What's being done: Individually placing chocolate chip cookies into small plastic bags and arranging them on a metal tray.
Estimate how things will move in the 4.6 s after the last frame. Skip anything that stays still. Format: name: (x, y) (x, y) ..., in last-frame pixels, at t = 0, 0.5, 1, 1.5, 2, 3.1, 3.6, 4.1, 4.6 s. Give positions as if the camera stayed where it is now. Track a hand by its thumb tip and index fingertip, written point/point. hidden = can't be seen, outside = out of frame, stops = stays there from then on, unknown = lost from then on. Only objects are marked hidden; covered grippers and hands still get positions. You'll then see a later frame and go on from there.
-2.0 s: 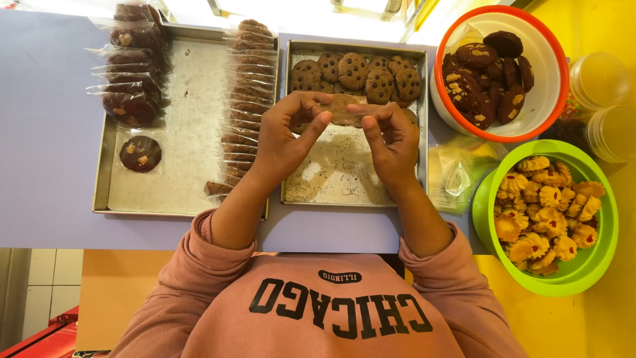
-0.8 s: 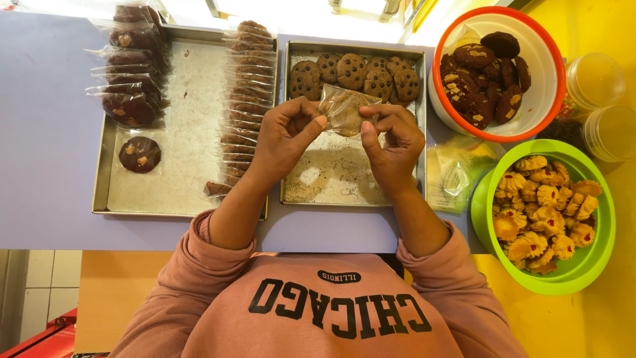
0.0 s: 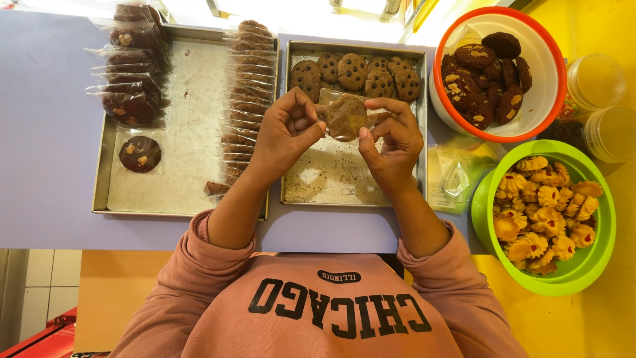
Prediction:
bagged chocolate chip cookie: (346, 116) (344, 118) (339, 118) (336, 119) (345, 123) (203, 210) (220, 209) (233, 211) (233, 211)
left hand: (322, 123)/(314, 118) (327, 128)/(345, 119) (330, 125)/(339, 116) (323, 119)/(339, 109) (349, 146)/(348, 111) (197, 216)/(197, 202) (213, 216)/(213, 175) (252, 227)/(179, 152) (208, 168)/(191, 133)
right hand: (360, 126)/(371, 145) (366, 120)/(365, 123) (360, 140)/(336, 127) (342, 132)/(341, 127) (355, 131)/(357, 117) (372, 120)/(383, 99) (366, 118)/(380, 96) (365, 118)/(378, 95) (362, 118)/(375, 95)

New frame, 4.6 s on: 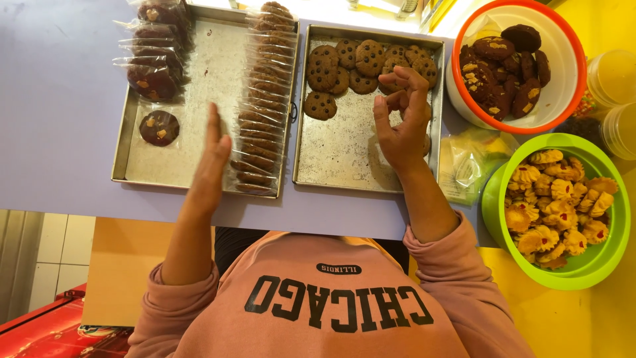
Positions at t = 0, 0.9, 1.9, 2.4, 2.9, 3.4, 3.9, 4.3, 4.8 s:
small clear plastic bag with label: hidden hidden (373, 115) (363, 107) (356, 97) (355, 86) (364, 86) (373, 91) (362, 96)
left hand: (227, 138)/(211, 106) (347, 147)/(352, 110) (375, 121)/(380, 96) (361, 105)/(354, 102) (351, 96)/(342, 81) (350, 94)/(335, 88) (355, 93)/(349, 93) (359, 98)/(366, 103) (352, 93)/(364, 90)
right hand: (380, 98)/(394, 75) (451, 159)/(461, 135) (387, 90)/(390, 82) (385, 97)/(374, 90) (380, 96)/(361, 106) (386, 92)/(367, 91) (399, 86)/(375, 90) (385, 88)/(375, 98) (385, 93)/(369, 102)

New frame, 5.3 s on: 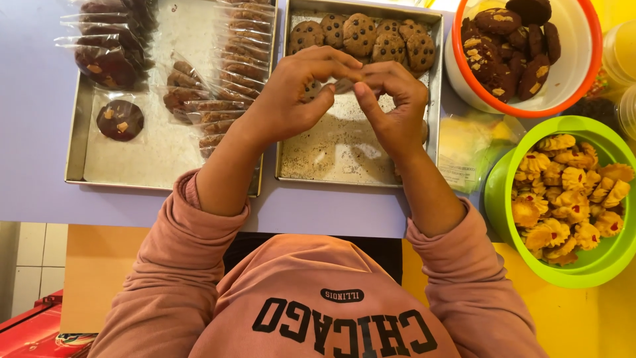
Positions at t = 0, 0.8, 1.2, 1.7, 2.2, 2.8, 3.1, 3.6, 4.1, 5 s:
small clear plastic bag with label: (348, 85) (330, 98) (331, 99) (342, 106) (350, 107) (338, 112) (338, 112) (333, 76) (335, 77) (354, 150)
bunch of bagged chocolate chip cookies: (186, 92) (186, 92) (186, 92) (186, 92) (186, 92) (186, 92) (186, 92) (186, 92) (188, 102) (179, 105)
left hand: (331, 90)/(363, 78) (343, 77)/(354, 64) (339, 72)/(347, 43) (339, 84)/(360, 49) (337, 99)/(370, 57) (356, 84)/(355, 80) (356, 84)/(338, 87) (143, 106)/(185, 44) (167, 134)/(194, 69) (191, 158)/(176, 90)
right hand: (357, 82)/(351, 87) (349, 80)/(355, 67) (349, 77)/(353, 67) (371, 70)/(377, 59) (365, 69)/(377, 46) (357, 74)/(361, 80) (357, 76)/(359, 80) (365, 75)/(366, 76) (366, 76)/(367, 76) (366, 108)/(360, 114)

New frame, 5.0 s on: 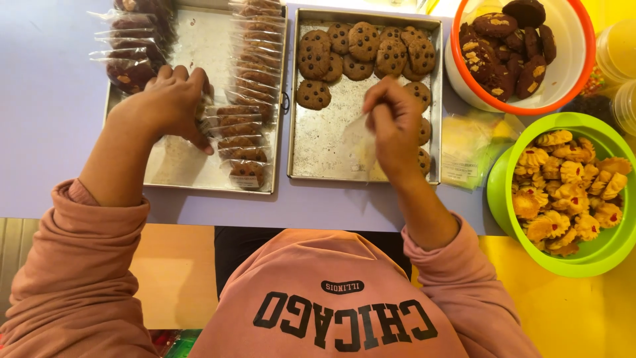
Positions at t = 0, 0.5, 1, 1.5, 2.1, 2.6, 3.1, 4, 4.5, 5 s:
bunch of bagged chocolate chip cookies: (202, 109) (211, 121) (196, 130) (208, 113) (200, 97) (241, 113) (236, 116) (240, 120) (252, 116) (252, 116)
left hand: (211, 158)/(197, 96) (212, 153)/(214, 109) (195, 163)/(200, 114) (200, 141)/(207, 100) (192, 124)/(201, 91) (205, 137)/(223, 112) (218, 136)/(221, 102) (223, 139)/(227, 109) (191, 138)/(202, 82) (192, 86)/(207, 62)
right hand: (374, 108)/(368, 113) (244, 143)/(239, 106) (246, 153)/(239, 121) (249, 152)/(242, 125) (245, 158)/(244, 138) (250, 135)/(261, 130) (269, 148)/(258, 127) (259, 132)/(262, 113) (265, 131)/(268, 114) (260, 120)/(273, 104)

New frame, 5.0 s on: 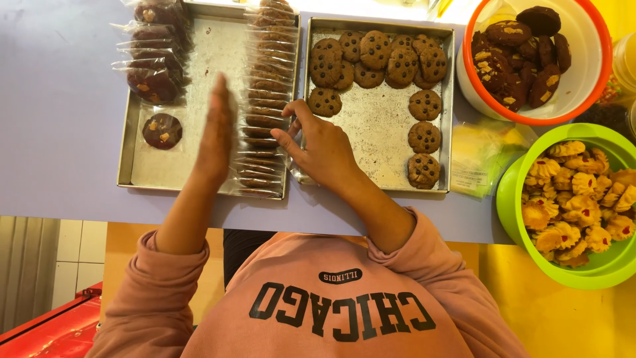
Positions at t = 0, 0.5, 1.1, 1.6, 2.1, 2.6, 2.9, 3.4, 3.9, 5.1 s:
small clear plastic bag with label: hidden hidden hidden hidden (377, 131) (386, 132) (380, 144) (377, 138) stops
chocolate chip cookie: (424, 170) (424, 170) (424, 170) (424, 170) (424, 170) (424, 170) (422, 170) (415, 175) (417, 103) (378, 106)
left hand: (208, 99)/(221, 74) (268, 212)/(240, 116) (269, 205)/(238, 109) (269, 197)/(226, 103) (389, 101)/(382, 100) (384, 110)/(380, 114) (382, 125)/(382, 107) (366, 113)/(362, 110) (374, 112)/(376, 106) (365, 109)/(370, 113)
right hand: (272, 133)/(285, 117) (277, 130)/(288, 116) (282, 132)/(285, 117) (285, 125)/(290, 112) (420, 57)/(425, 59) (441, 85)/(440, 75) (420, 168)/(435, 145) (413, 181)/(418, 162) (419, 97)/(425, 82) (371, 106)/(373, 96)

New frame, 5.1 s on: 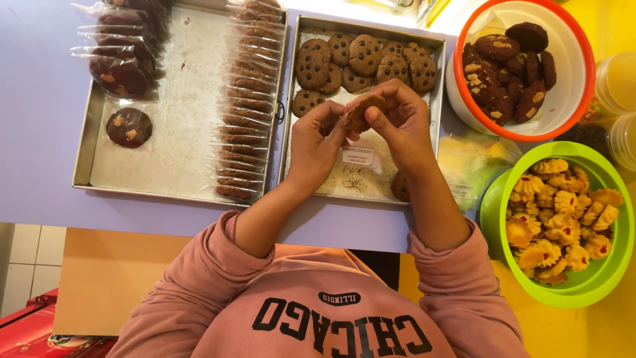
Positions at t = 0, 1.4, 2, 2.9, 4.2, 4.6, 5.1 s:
small clear plastic bag with label: (359, 147) (371, 137) (377, 142) (381, 144) (368, 145) (366, 144) (362, 147)
chocolate chip cookie: (366, 112) (393, 95) (388, 99) (390, 97) (417, 90) (383, 103) (364, 129)
left hand: (352, 115)/(357, 120) (352, 126)/(369, 111) (371, 128)/(360, 130) (369, 129)/(359, 134) (368, 129)/(360, 132) (362, 125)/(353, 123) (349, 117)/(346, 118)
right hand: (359, 112)/(360, 101) (396, 86)/(398, 86) (389, 91)/(393, 91) (389, 89)/(394, 88) (415, 93)/(424, 81) (376, 98)/(389, 84) (361, 116)/(364, 113)

